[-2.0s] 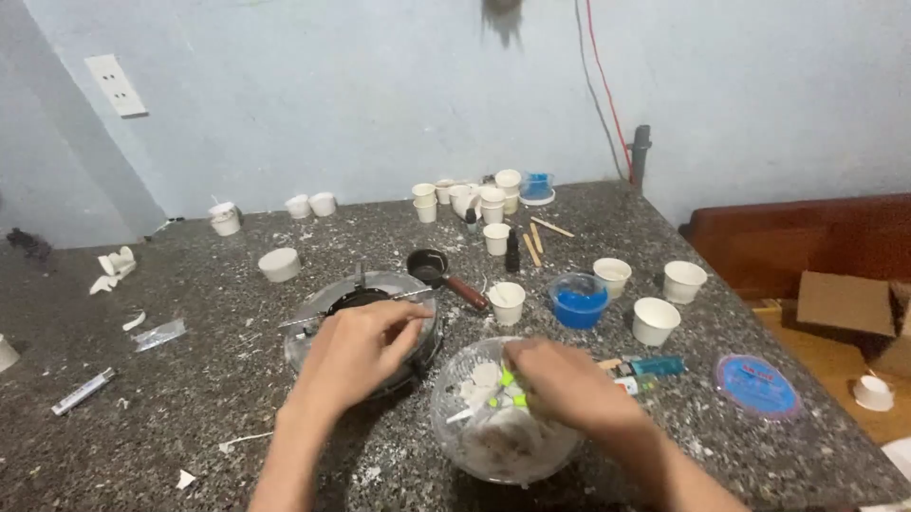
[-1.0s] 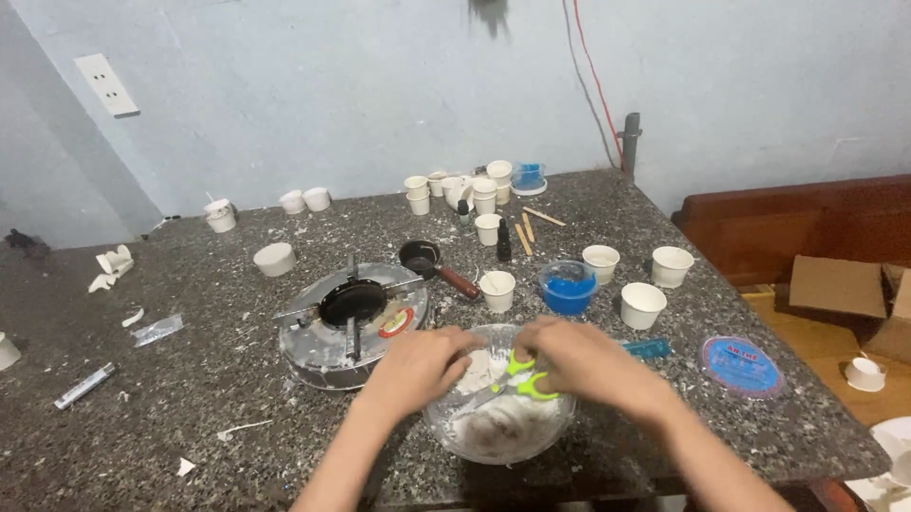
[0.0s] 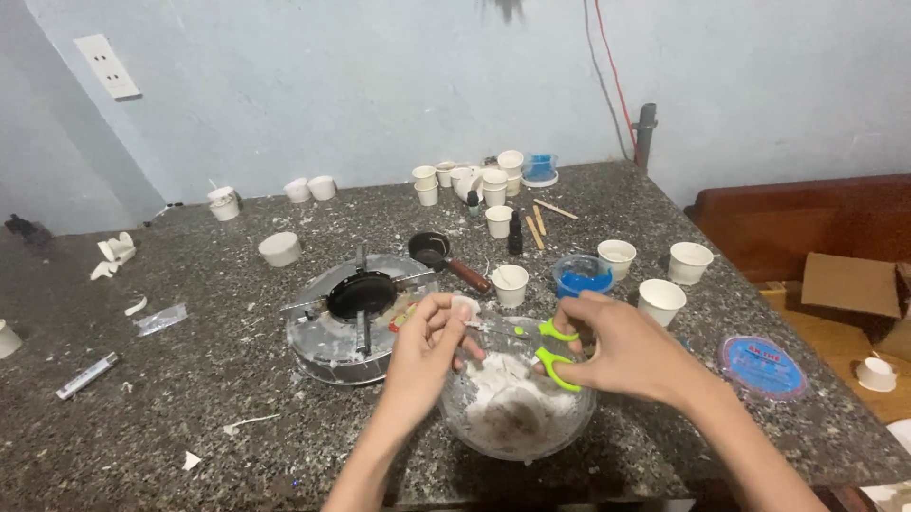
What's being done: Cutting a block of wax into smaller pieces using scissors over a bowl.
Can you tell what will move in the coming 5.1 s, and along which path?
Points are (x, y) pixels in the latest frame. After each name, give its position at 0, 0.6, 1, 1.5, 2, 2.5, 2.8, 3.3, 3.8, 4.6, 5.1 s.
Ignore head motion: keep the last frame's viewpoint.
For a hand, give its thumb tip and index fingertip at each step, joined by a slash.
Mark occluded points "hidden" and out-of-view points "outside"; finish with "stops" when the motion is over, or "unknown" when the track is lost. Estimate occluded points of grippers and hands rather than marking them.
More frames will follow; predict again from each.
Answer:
green-handled scissors: (538, 343) (541, 344) (538, 348) (546, 349) (564, 351) (551, 361) (554, 360) (563, 367) stops
small white block of wax: (464, 309) (474, 320) (471, 326) (470, 328) (473, 330) (482, 335) stops
left hand: (466, 314)/(475, 310) (476, 326)/(481, 322) (471, 331)/(478, 324) (472, 332)/(479, 324) (471, 333)/(480, 328) (484, 339)/(492, 336) stops
right hand: (559, 371)/(572, 351) (563, 369)/(581, 357) (560, 370)/(582, 362) (568, 372)/(593, 365) (588, 377)/(598, 370) (576, 384)/(586, 378) (578, 380)/(586, 374) (588, 389)/(595, 379) (584, 390)/(596, 388) (587, 390)/(603, 393) (585, 394)/(600, 396)

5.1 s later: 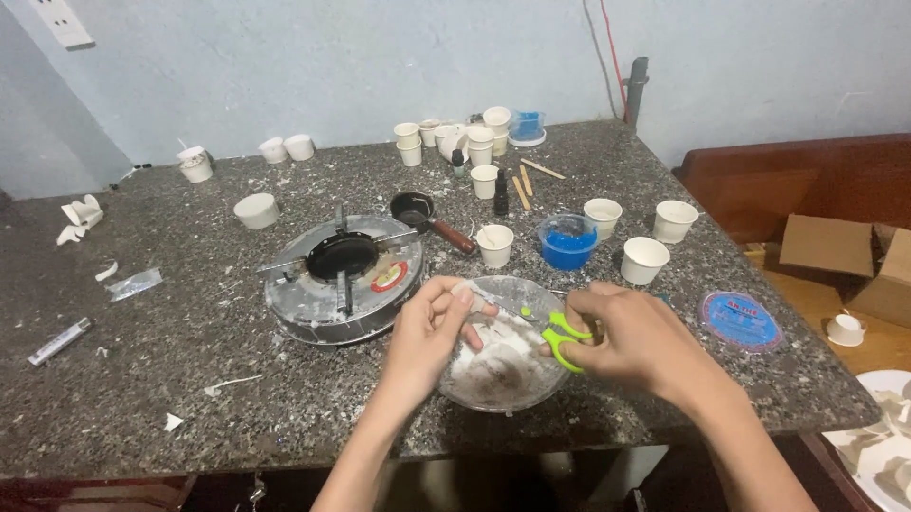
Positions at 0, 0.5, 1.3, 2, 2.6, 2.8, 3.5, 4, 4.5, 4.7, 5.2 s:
small white block of wax: (465, 293) (463, 296) (469, 303) (471, 301) (470, 299) (470, 299) (469, 301) (476, 308) stops
left hand: (465, 293)/(477, 290) (464, 296)/(474, 292) (479, 305)/(486, 302) (476, 309)/(485, 304) (475, 308)/(484, 304) (474, 308)/(486, 306) (466, 308)/(478, 320) (494, 319)/(488, 301) (499, 317)/(502, 316) (505, 315)/(490, 302) (504, 310)/(499, 310)
right hand: (566, 348)/(580, 350) (573, 348)/(588, 350) (564, 350)/(583, 351) (564, 351)/(586, 345) (564, 341)/(580, 339) (564, 342)/(582, 340) (565, 356)/(577, 345) (565, 363)/(575, 354) (565, 368)/(575, 362) (566, 363)/(575, 360) (567, 371)/(585, 360)

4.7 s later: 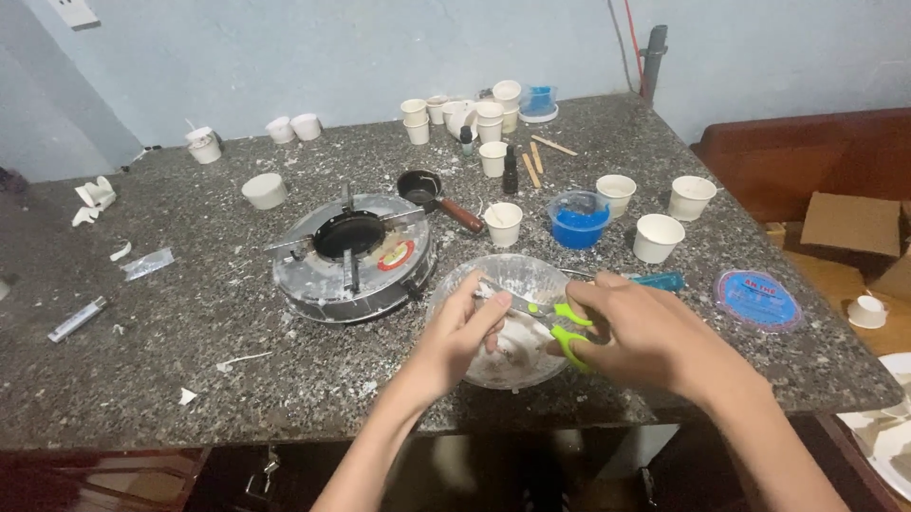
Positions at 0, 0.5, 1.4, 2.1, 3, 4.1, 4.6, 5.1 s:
left hand: (510, 293)/(496, 281) (509, 287)/(505, 289) (504, 281)/(484, 275) (511, 274)/(487, 270) (504, 274)/(472, 266) (505, 281)/(504, 307) (511, 279)/(477, 258) (511, 280)/(495, 289)
right hand: (573, 342)/(582, 338) (574, 350)/(592, 338) (574, 342)/(591, 335) (577, 343)/(598, 338) (575, 344)/(601, 340) (561, 349)/(606, 340) (575, 341)/(615, 330) (576, 354)/(618, 338)

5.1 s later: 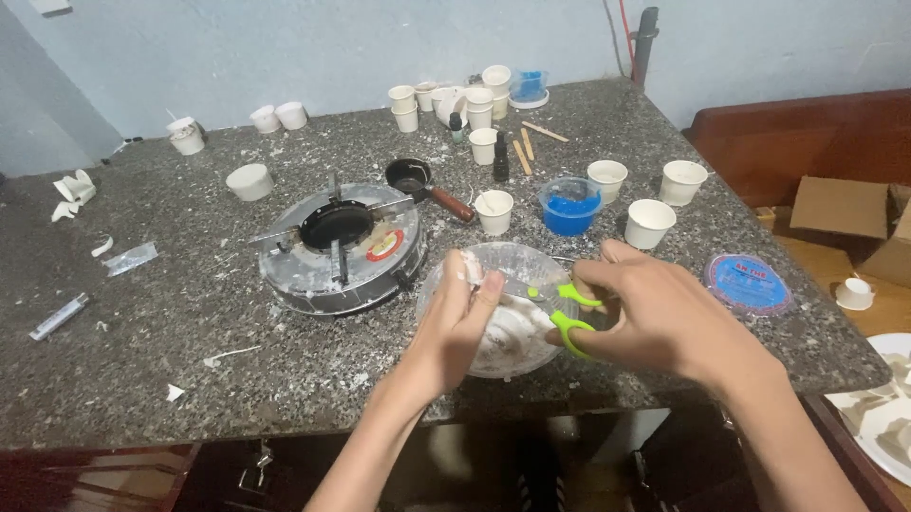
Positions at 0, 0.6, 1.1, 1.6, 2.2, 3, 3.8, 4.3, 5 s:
green-handled scissors: (549, 304) (547, 302) (550, 298) (551, 305) (549, 304) (550, 298) (554, 285) stops
left hand: (501, 267)/(486, 277) (499, 268)/(489, 251) (502, 269)/(467, 291) (506, 269)/(450, 241) (497, 266)/(488, 291) (502, 266)/(480, 246) (458, 252)/(475, 273) (476, 259)/(474, 236) (471, 261)/(479, 240)
right hand: (568, 342)/(610, 325) (567, 332)/(604, 320) (571, 330)/(607, 312) (572, 342)/(598, 324) (564, 336)/(608, 319) (571, 331)/(604, 314) (559, 317)/(606, 308) (561, 327)/(603, 312) (566, 323)/(610, 309)

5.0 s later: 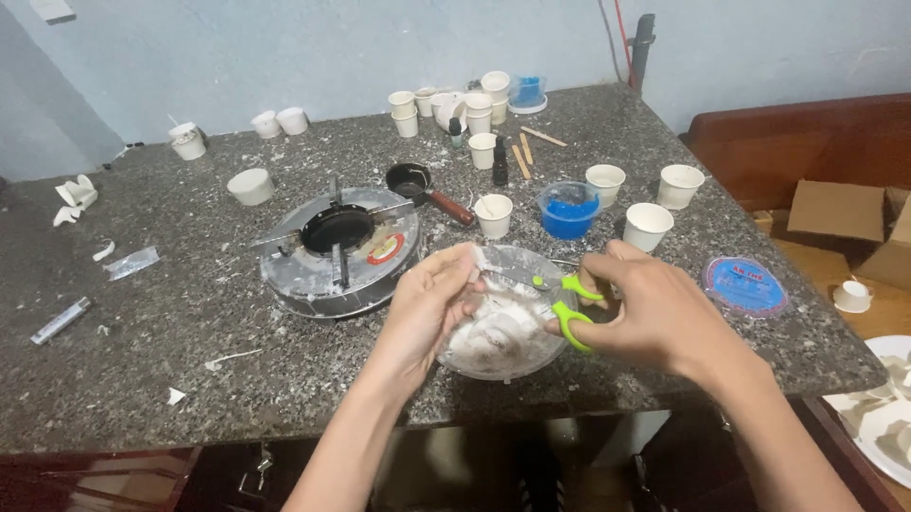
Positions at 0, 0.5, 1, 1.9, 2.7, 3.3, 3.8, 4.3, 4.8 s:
green-handled scissors: (554, 294) (552, 296) (557, 295) (580, 259) outside outside (823, 126) (566, 242) (498, 188)
small white block of wax: (478, 259) (482, 261) (486, 261) (475, 255) (435, 250) hidden hidden hidden hidden
left hand: (472, 264)/(480, 244) (474, 260)/(487, 253) (491, 269)/(497, 263) (474, 256)/(488, 249) (428, 244)/(459, 266) (355, 268)/(381, 293) (139, 189)/(181, 196) (438, 225)/(475, 239) (448, 190)/(444, 226)
right hand: (566, 326)/(610, 311) (565, 329)/(609, 314) (572, 328)/(613, 312) (573, 289)/(610, 286) outside outside (783, 138)/(791, 182) (554, 262)/(561, 279) (498, 223)/(518, 216)

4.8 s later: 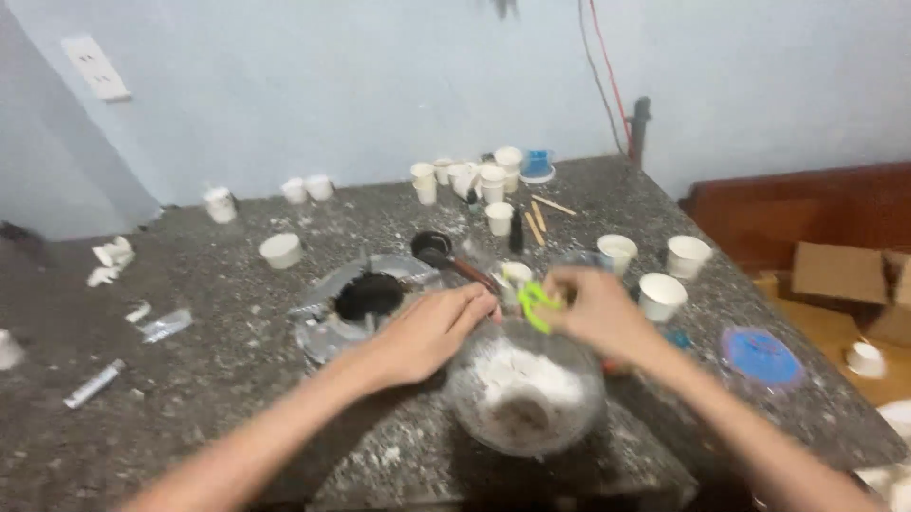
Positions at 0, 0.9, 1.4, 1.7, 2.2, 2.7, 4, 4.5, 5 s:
green-handled scissors: (528, 296) (606, 325) (621, 333) (572, 350) (513, 371) (523, 369) (563, 382) (558, 380) (551, 390)
small white block of wax: hidden (497, 228) (456, 279) (470, 309) (449, 327) (446, 323) (495, 339) stops
left hand: (490, 304)/(482, 334) (485, 224)/(524, 221) (448, 284)/(476, 277) (464, 317)/(489, 311) (450, 335)/(464, 335) (436, 324)/(453, 332) (492, 352)/(491, 329) (488, 352)/(484, 330) (485, 358)/(486, 330)
right hand: (528, 329)/(546, 322) (627, 344)/(669, 367) (632, 359)/(634, 373) (560, 375)/(613, 371) (509, 400)/(540, 394) (543, 393)/(562, 401) (567, 406)/(615, 412) (579, 400)/(607, 414) (562, 420)/(597, 419)

